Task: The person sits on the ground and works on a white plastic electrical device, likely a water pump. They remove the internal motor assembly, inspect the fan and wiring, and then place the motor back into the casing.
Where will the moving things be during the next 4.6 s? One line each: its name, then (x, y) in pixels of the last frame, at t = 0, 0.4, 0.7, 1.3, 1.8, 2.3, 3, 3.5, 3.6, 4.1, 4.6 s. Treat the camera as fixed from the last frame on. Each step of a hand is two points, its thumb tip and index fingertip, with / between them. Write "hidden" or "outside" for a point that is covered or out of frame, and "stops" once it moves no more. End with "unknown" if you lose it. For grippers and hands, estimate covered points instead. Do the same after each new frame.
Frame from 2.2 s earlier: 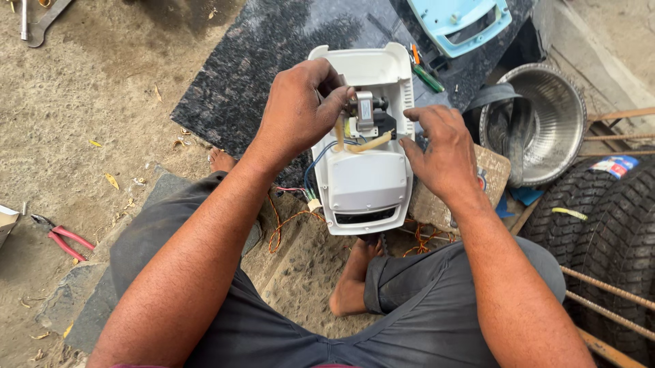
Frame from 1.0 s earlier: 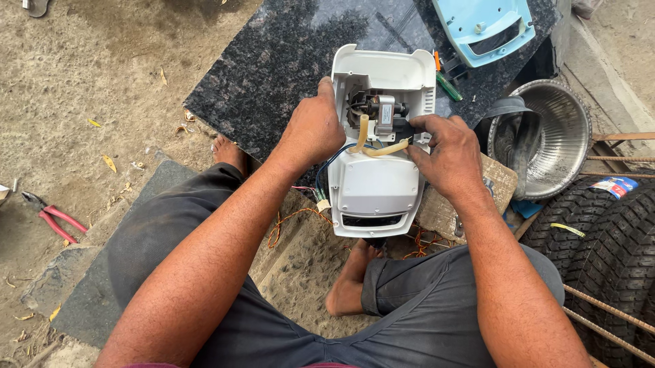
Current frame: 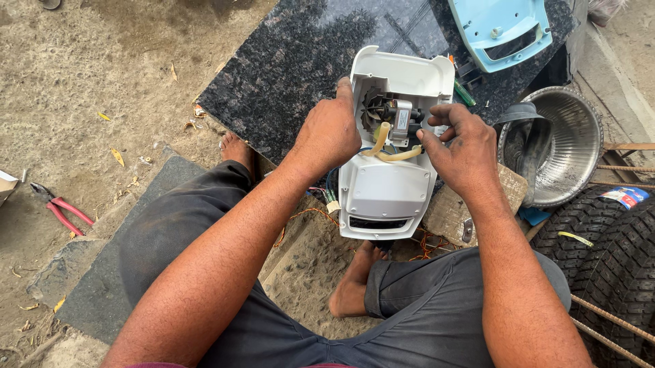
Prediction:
white plastic casing: (394, 145) (394, 143) (392, 143) (390, 139) (385, 133) (377, 142) (373, 143) (369, 148) (364, 150) (337, 173) (337, 173)
motor assembly with fan and yellow coil: (398, 119) (398, 116) (398, 111) (397, 104) (396, 100) (396, 97) (403, 84) (413, 86) (417, 85) (417, 91) (394, 102)
left hand: (340, 127)/(335, 78) (340, 124)/(335, 76) (340, 122)/(334, 74) (347, 115)/(331, 69) (351, 114)/(326, 59) (342, 113)/(322, 65) (358, 122)/(356, 119) (357, 136)/(360, 128) (356, 125)/(359, 121) (378, 138)/(375, 110) (379, 128)/(371, 91)
right hand: (421, 138)/(434, 113) (417, 133)/(433, 108) (396, 123)/(424, 105) (387, 117)/(413, 99) (384, 113)/(406, 97) (389, 109)/(411, 93) (398, 100)/(421, 70) (417, 92)/(424, 72) (427, 88)/(423, 76) (431, 96)/(421, 86) (402, 102)/(396, 96)

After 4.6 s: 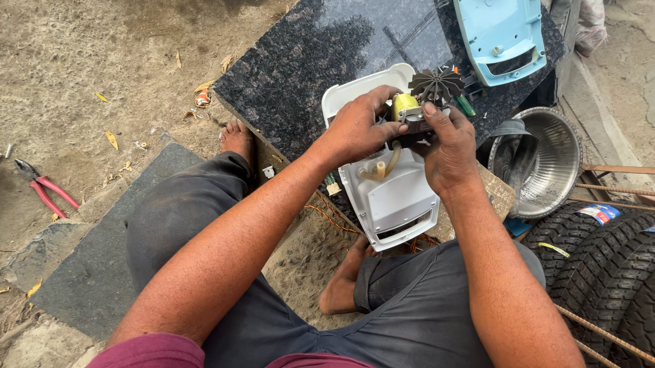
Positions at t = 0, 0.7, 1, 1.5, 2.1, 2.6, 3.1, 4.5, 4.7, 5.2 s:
motor assembly with fan and yellow coil: (421, 107) (401, 118) (395, 122) (392, 130) (393, 128) (390, 123) (386, 113) (383, 111) (384, 111) (374, 102)
left hand: (404, 130)/(398, 96) (386, 129)/(394, 94) (379, 129)/(387, 101) (374, 133)/(384, 104) (374, 136)/(378, 105) (390, 136)/(372, 115) (392, 121)/(368, 110) (391, 138)/(367, 100) (391, 138)/(368, 100) (385, 119)/(359, 101)
right hand: (431, 108)/(422, 102) (406, 128)/(403, 124) (395, 148)/(403, 123) (390, 158)/(399, 128) (396, 153)/(403, 124) (398, 147)/(403, 113) (379, 218)/(408, 148) (380, 163)/(389, 159) (380, 162)/(389, 160) (411, 184)/(416, 166)

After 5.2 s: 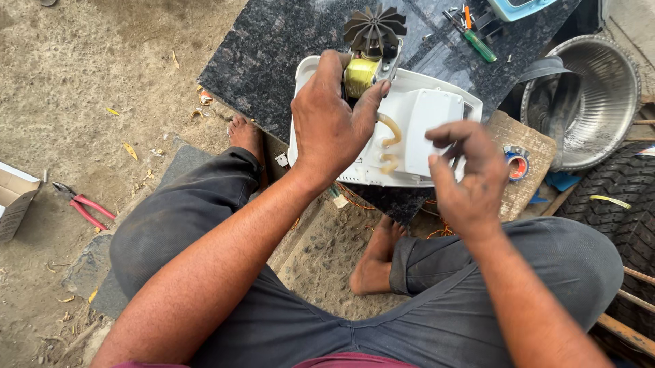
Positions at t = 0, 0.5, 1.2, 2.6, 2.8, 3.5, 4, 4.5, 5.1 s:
white plastic casing: (387, 125) (387, 125) (387, 125) (387, 125) (387, 125) (387, 125) (387, 125) (387, 125) (394, 136)
motor assembly with fan and yellow coil: (369, 67) (378, 72) (388, 84) (380, 90) (378, 85) (384, 111) (392, 123) (399, 117) (411, 115)
left hand: (385, 85)/(353, 69) (392, 89)/(358, 70) (398, 104)/(365, 85) (395, 105)/(360, 92) (390, 95)/(357, 86) (381, 118)/(362, 102) (387, 130)/(370, 113) (373, 140)/(359, 95) (327, 137)/(313, 83)
right hand: (426, 154)/(428, 134) (383, 152)/(392, 152) (382, 154)/(397, 155) (389, 142)/(396, 141) (386, 143)/(395, 140) (394, 139)/(409, 87) (391, 163)/(405, 110) (393, 149)/(407, 102) (403, 145)/(431, 98)

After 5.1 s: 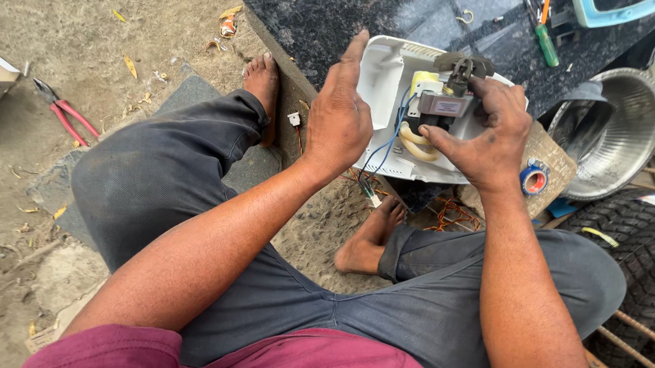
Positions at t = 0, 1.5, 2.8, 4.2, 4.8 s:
motor assembly with fan and yellow coil: (444, 100) (432, 98) (422, 113) (427, 114) (425, 118)
left hand: (353, 101)/(360, 35) (391, 127)/(415, 73) (380, 155)/(421, 85) (377, 93)/(364, 71) (363, 93)/(367, 70)
right hand: (426, 130)/(470, 88) (417, 132)/(453, 78) (443, 132)/(447, 108) (412, 153)/(438, 98) (408, 160)/(435, 103)

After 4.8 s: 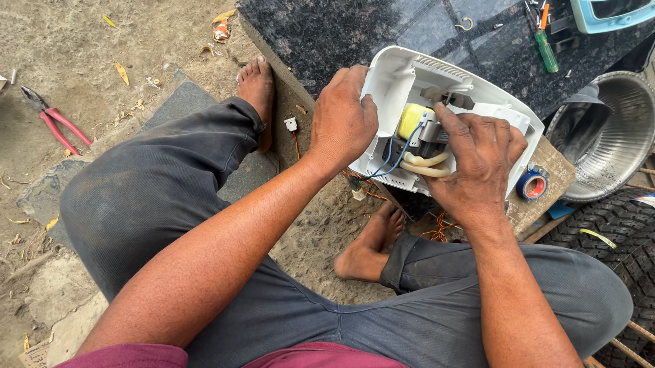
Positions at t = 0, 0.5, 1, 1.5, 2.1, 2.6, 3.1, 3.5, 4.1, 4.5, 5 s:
white plastic casing: (445, 127) (445, 127) (449, 130) (449, 131) (451, 132) (450, 132) (441, 140) (436, 142) (448, 150) (454, 153) (471, 152)
motor assembly with fan and yellow coil: (429, 124) (428, 128) (425, 133) (426, 135) (430, 135) (437, 131) (448, 132) (449, 139) (439, 141) (442, 140) (450, 136)
left hand: (365, 99)/(368, 75) (364, 99)/(367, 70) (364, 105)/(365, 75) (362, 102)/(366, 73) (363, 104)/(367, 75) (370, 102)/(374, 68) (387, 134)/(429, 87) (405, 159)/(437, 94) (406, 163)/(418, 105) (415, 163)/(424, 103) (424, 167)/(437, 95)
right hand: (412, 166)/(439, 108) (419, 168)/(439, 111) (430, 172)/(431, 112) (425, 192)/(445, 117) (408, 151)/(448, 119) (432, 139)/(450, 117) (473, 150)/(461, 104) (475, 156)/(453, 113) (458, 151)/(451, 119) (428, 151)/(455, 123) (475, 148)/(456, 125)

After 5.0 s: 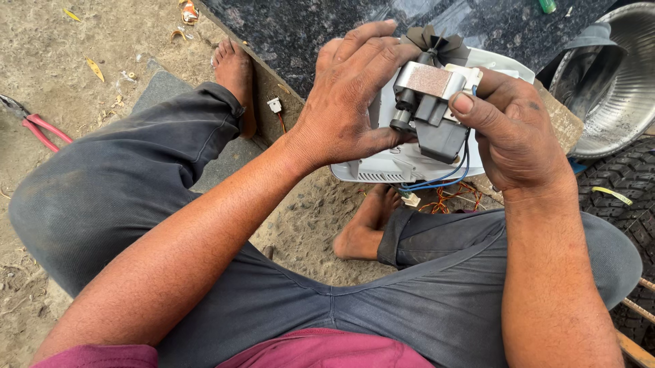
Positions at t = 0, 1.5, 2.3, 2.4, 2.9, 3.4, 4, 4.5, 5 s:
motor assembly with fan and yellow coil: (434, 94) (453, 66) (480, 27) (484, 20) (508, 17) (566, 2) (552, 20) (498, 38) (494, 23)
left hand: (411, 133)/(416, 47) (425, 100)/(443, 13) (456, 84)/outside (460, 81)/outside (487, 77)/outside (500, 70)/outside outside (486, 11)/outside outside
right hand: (462, 103)/(442, 81) (497, 98)/(488, 52) (516, 81)/(509, 33) (525, 78)/(522, 27) (553, 71)/(555, 35) (494, 55)/outside (523, 71)/outside (514, 126)/(583, 33) (455, 83)/(471, 75)

